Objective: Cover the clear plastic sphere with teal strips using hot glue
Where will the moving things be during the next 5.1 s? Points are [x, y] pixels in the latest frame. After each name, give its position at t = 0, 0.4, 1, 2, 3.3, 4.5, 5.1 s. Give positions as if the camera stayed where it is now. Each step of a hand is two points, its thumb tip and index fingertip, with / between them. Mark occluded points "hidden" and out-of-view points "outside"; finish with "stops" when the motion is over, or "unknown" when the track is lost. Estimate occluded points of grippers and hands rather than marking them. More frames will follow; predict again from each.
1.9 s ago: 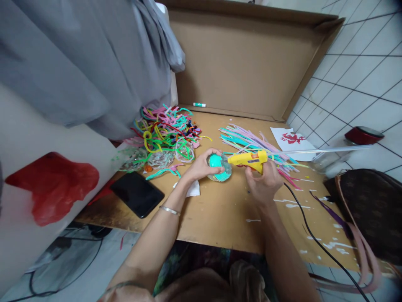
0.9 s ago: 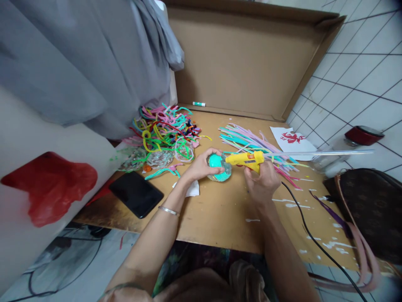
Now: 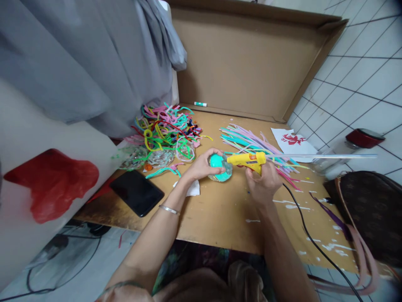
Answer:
yellow hot glue gun: [249, 160] [250, 160] [250, 160] [249, 160] [249, 160] [250, 160] [259, 159]

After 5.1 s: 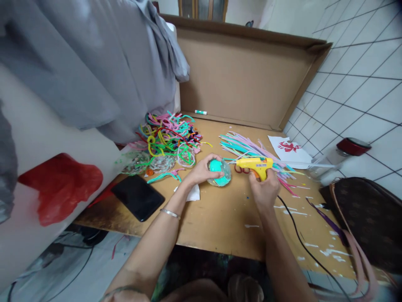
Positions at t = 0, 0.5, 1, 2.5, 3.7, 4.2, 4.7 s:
yellow hot glue gun: [256, 164] [257, 188] [251, 185] [252, 192] stops
teal pipe cleaner: hidden hidden hidden [291, 143] [329, 209] [276, 203] [293, 162]
pale pink pipe cleaner: hidden [248, 155] [248, 155] [243, 142] [269, 133] [253, 151] [253, 151]
right hand: [254, 172]/[259, 172] [257, 194]/[265, 198] [250, 186]/[251, 192] [337, 160]/[340, 172] [271, 161]/[275, 159] [305, 148]/[288, 138] [255, 159]/[246, 162]

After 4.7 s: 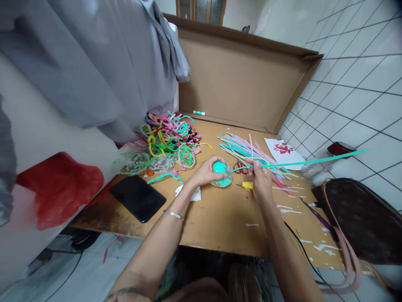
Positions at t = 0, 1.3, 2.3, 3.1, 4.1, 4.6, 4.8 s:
teal pipe cleaner: [292, 164] [251, 228] [247, 233] [244, 233] [243, 234] [246, 235] [246, 236]
left hand: [227, 178]/[224, 164] [226, 177]/[224, 166] [225, 163]/[222, 167] [224, 167]/[224, 166] stops
right hand: [257, 161]/[247, 164] [233, 179]/[231, 180] [231, 181]/[228, 180] [229, 181]/[226, 180] stops

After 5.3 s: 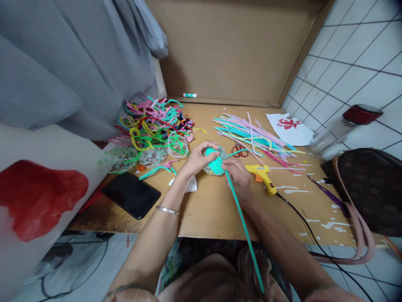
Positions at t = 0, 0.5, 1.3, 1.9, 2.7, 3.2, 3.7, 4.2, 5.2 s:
teal pipe cleaner: [244, 223] [230, 223] [238, 221] [253, 225] [256, 231] [257, 232] [257, 233] [257, 233] [257, 230]
left hand: [219, 155]/[217, 150] [219, 156]/[218, 151] [220, 156]/[219, 152] [219, 157]/[219, 152] [220, 156]/[218, 152] [221, 157]/[219, 153] [220, 156]/[219, 152] [221, 155]/[221, 153] [221, 160]/[224, 157]

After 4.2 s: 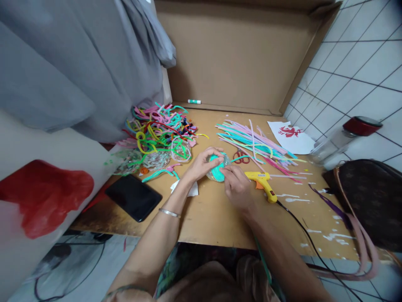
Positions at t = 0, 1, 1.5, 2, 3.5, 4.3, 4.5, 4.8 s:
yellow hot glue gun: [261, 180] [261, 180] [261, 180] [261, 180] [261, 180] [263, 179] [273, 169] [246, 143]
teal pipe cleaner: [257, 242] [257, 238] [256, 234] [254, 228] [219, 224] [226, 227] [220, 222] [212, 221]
left hand: [223, 161]/[222, 159] [222, 166]/[226, 163] [224, 170]/[228, 165] [228, 185]/[229, 161] [217, 178]/[213, 155] stops
right hand: [228, 176]/[216, 170] [229, 175]/[218, 169] [232, 173]/[223, 170] [233, 170]/[228, 166] [257, 164]/[257, 163] [263, 186]/[269, 185] [266, 180]/[277, 175] [245, 154]/[255, 148]

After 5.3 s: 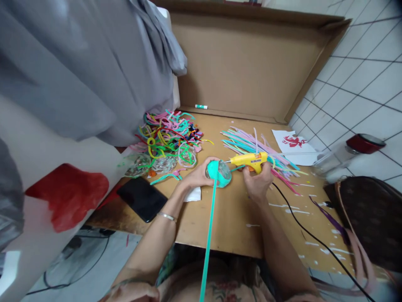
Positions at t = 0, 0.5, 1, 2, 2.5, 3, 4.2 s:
yellow hot glue gun: [251, 160] [247, 163] [241, 163] [243, 162] [242, 162] [242, 162] [237, 173]
teal pipe cleaner: [210, 230] [202, 230] [205, 229] [205, 228] [205, 228] [200, 227] [219, 232]
right hand: [247, 167]/[255, 163] [246, 170]/[252, 164] [242, 170]/[248, 164] [242, 169]/[249, 164] [242, 169]/[248, 165] [243, 170]/[248, 162] [229, 184]/[231, 174]

